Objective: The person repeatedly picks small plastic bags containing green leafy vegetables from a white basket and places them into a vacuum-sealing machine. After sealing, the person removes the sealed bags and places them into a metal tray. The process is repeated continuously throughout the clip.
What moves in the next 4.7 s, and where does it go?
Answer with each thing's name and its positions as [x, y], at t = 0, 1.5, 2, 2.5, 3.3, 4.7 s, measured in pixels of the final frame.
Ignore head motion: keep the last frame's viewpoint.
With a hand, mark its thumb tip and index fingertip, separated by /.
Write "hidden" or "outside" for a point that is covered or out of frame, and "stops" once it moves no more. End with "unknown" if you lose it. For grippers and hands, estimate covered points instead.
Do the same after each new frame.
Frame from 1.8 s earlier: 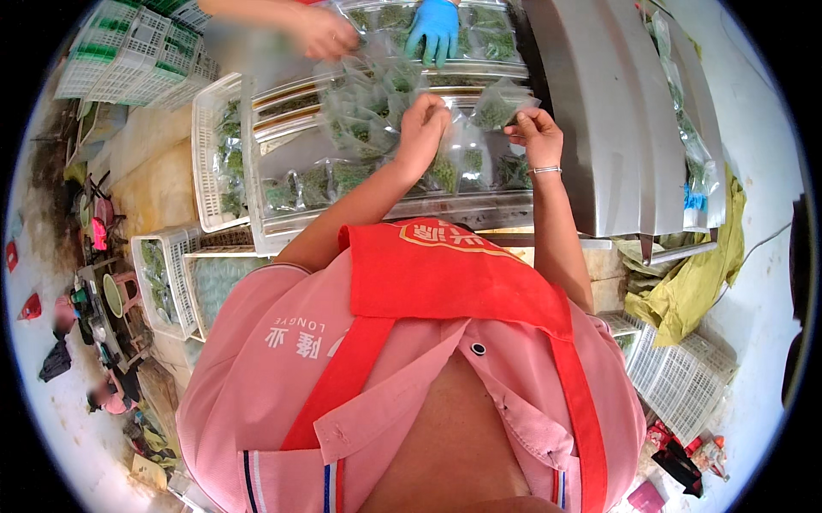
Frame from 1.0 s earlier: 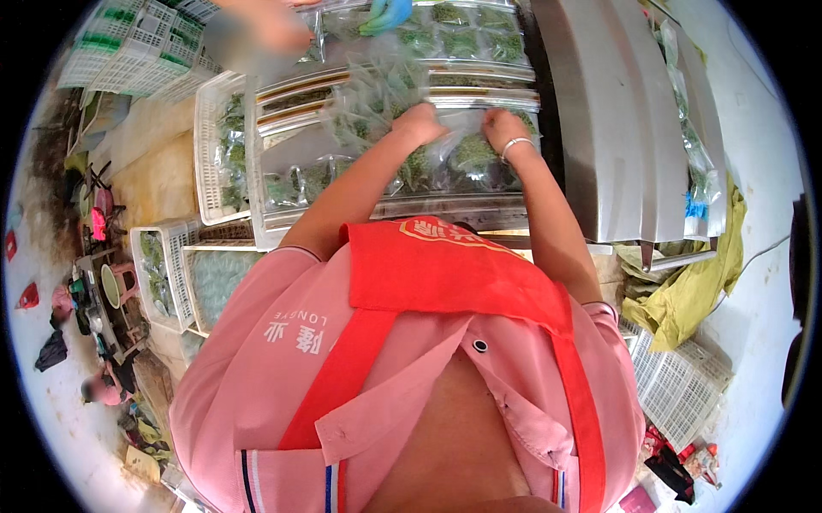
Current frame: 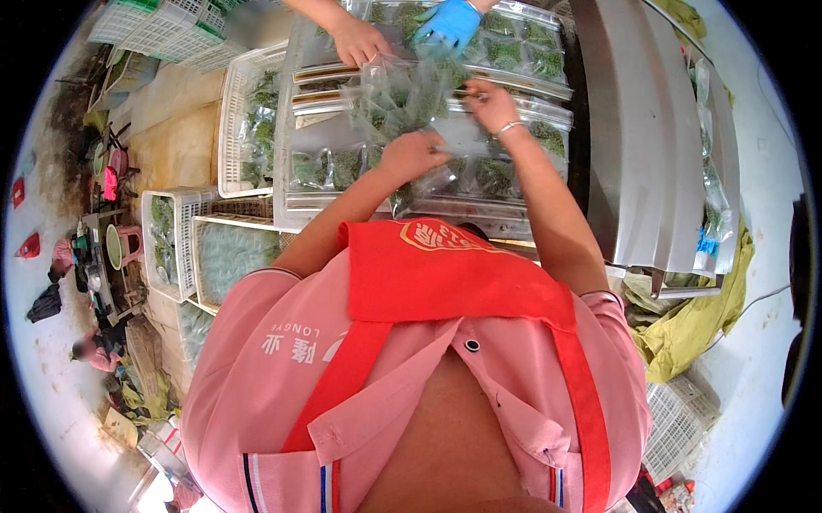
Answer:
small plastic bag of greens: hidden [445, 130] [451, 128] [449, 123] [417, 123] [417, 123]
left hand: [445, 159]/[437, 145] [415, 132]/[407, 111] [438, 154]/[433, 135] [435, 154]/[432, 140] [340, 130]/[327, 123] [343, 125]/[333, 121]
right hand: [466, 97]/[467, 88] [464, 107]/[466, 104] [469, 96]/[471, 91] [481, 92]/[481, 85] [477, 96]/[480, 90] [435, 104]/[439, 102]

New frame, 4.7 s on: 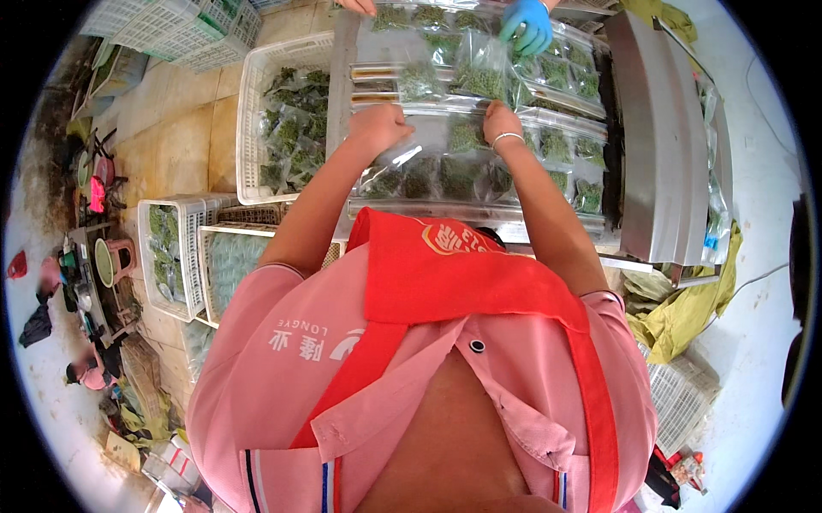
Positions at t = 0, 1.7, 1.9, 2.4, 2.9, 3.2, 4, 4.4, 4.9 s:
small plastic bag of greens: hidden [409, 158] [410, 160] [414, 163] [430, 158] [426, 155] [418, 130] [419, 127] [390, 130]
left hand: [410, 128]/[395, 122] [401, 138]/[397, 136] [404, 143]/[400, 138] [408, 149]/[406, 145] [412, 138]/[408, 136] [407, 141]/[405, 138] [391, 144]/[382, 132] [371, 103]/[362, 116] [364, 105]/[371, 108]
right hand: [490, 114]/[492, 111] [438, 143]/[427, 125] [432, 151]/[428, 137] [436, 163]/[433, 149] [452, 150]/[451, 139] [458, 144]/[456, 144] [446, 111]/[452, 101] [453, 103]/[456, 95] [415, 113]/[411, 116]

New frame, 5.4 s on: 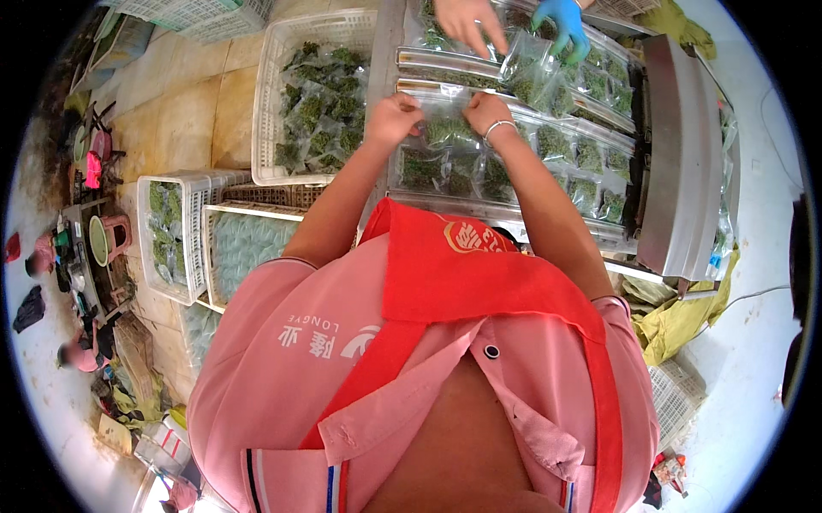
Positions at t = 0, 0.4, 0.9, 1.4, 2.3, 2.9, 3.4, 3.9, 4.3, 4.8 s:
steel vacuum sealer lid: [683, 160] [683, 160] [683, 160] [683, 160] [683, 160] [688, 186] [653, 162] [538, 124] [541, 102] [541, 102]
small plastic bag of greens: [444, 128] [458, 130] [449, 126] [467, 125] [464, 127] [464, 127] hidden hidden hidden hidden
left hand: [424, 112]/[417, 107] [445, 147]/[453, 110] [427, 139]/[437, 114] [425, 148]/[437, 116] [413, 128]/[422, 103] [577, 305]/[586, 295] [686, 326]/[695, 318] [518, 276]/[514, 267] [598, 285]/[609, 275] [655, 220]/[660, 201]
right hand: [466, 111]/[473, 108] [469, 113]/[470, 111] [479, 93]/[474, 86] [493, 93]/[487, 82] [643, 218]/[645, 206] [695, 284]/[703, 277] [694, 323]/[707, 318] [575, 276]/[577, 268] [627, 260]/[622, 251] [701, 219]/[694, 209]

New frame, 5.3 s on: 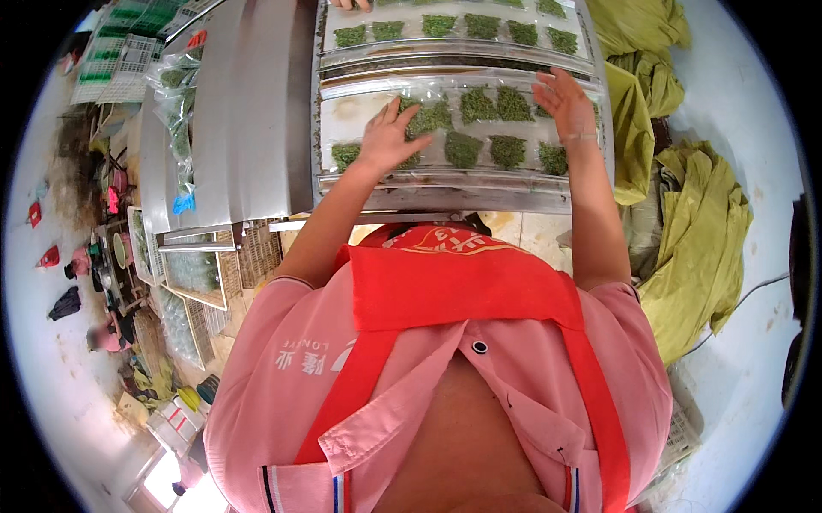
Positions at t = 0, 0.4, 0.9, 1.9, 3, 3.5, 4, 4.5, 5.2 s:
batch of sealed bags of greens: [469, 128] [489, 130] [526, 122] [622, 136] [626, 146] [626, 146] hidden hidden hidden
small plastic bag of greens: [182, 173] [182, 173] [182, 173] [182, 173] [182, 173] [182, 173] [182, 173] [182, 173] [195, 136]
left hand: [427, 140]/[413, 105] [379, 168]/[353, 121] [465, 150]/[459, 87] [430, 159]/[415, 113] [425, 159]/[410, 116] [426, 158]/[414, 114] [431, 154]/[426, 120] [224, 155]/[214, 155] [188, 142]/[185, 137]
right hand: [558, 77]/[551, 69] [525, 182]/[557, 144] [556, 152]/[576, 119] [594, 117]/[597, 94] [577, 83]/[586, 76] [582, 83]/[597, 74] [493, 145]/[496, 117] [483, 157]/[478, 134] [489, 141]/[489, 122]

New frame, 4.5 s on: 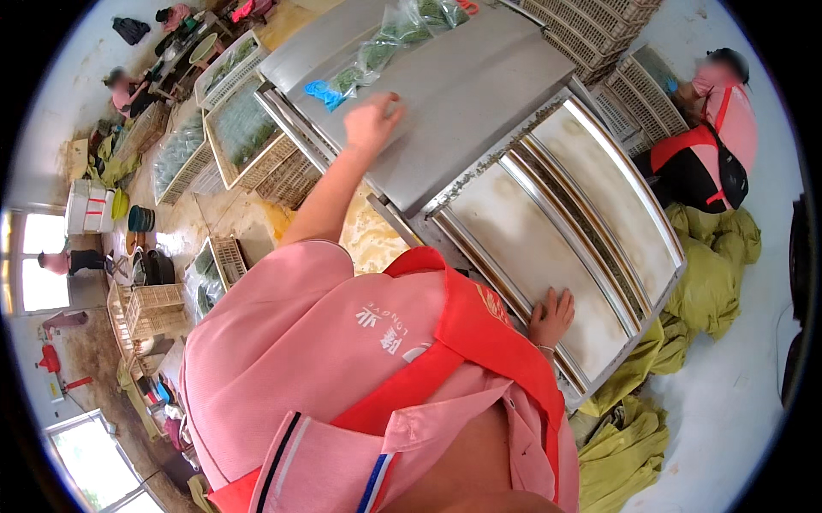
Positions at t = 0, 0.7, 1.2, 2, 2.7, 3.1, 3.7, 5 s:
small plastic bag of greens: [349, 81] [412, 76] [503, 247] [507, 246] [485, 223] [475, 215] stops
small plastic bag of greens: hidden hidden hidden hidden hidden hidden [571, 258] [528, 248]
left hand: [402, 110]/[393, 100] [407, 74]/[406, 65] [491, 251]/[495, 249] [486, 241]/[482, 240] [462, 216]/[461, 208] [457, 206]/[456, 199] [521, 258]/[509, 259] [502, 244]/[499, 239]
right hand: [539, 305]/[551, 289] [551, 299]/[563, 287] [522, 267]/[514, 268] [509, 275]/[509, 280] [497, 256]/[500, 256] [567, 269]/[571, 267] [567, 269]/[570, 269] [532, 273]/[534, 277]

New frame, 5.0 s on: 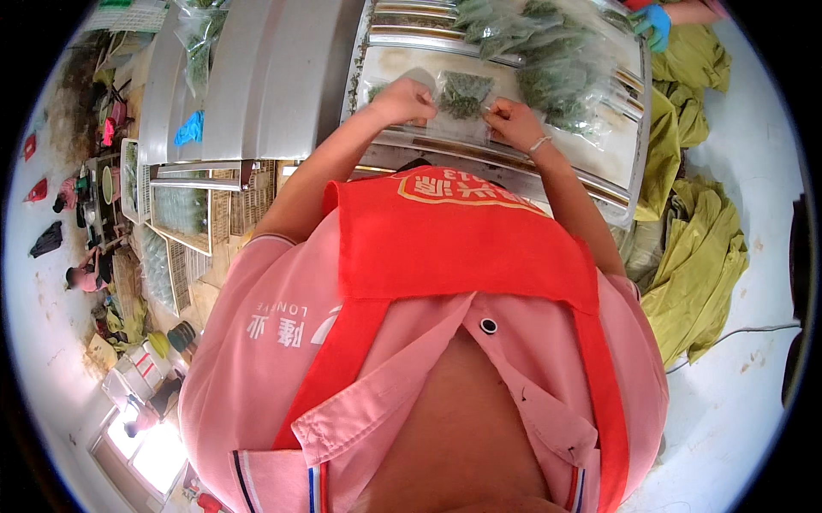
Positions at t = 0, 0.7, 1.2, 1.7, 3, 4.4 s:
small plastic bag of greens: [464, 96] [444, 109] stops
small plastic bag of greens: hidden [547, 90] [513, 124] [518, 137] [508, 122] [508, 122]
small plastic bag of greens: hidden hidden [560, 107] [560, 107] [569, 114] [537, 136]
left hand: [433, 111]/[428, 109] [416, 127]/[412, 116] [488, 94]/[488, 116] [488, 130]/[486, 132] [530, 110]/[524, 129] [515, 145]/[505, 140]
right hand: [486, 116]/[492, 118] [545, 111]/[548, 106] [528, 141]/[527, 133] [526, 152]/[526, 157] [578, 149]/[575, 137] [593, 145]/[584, 144]

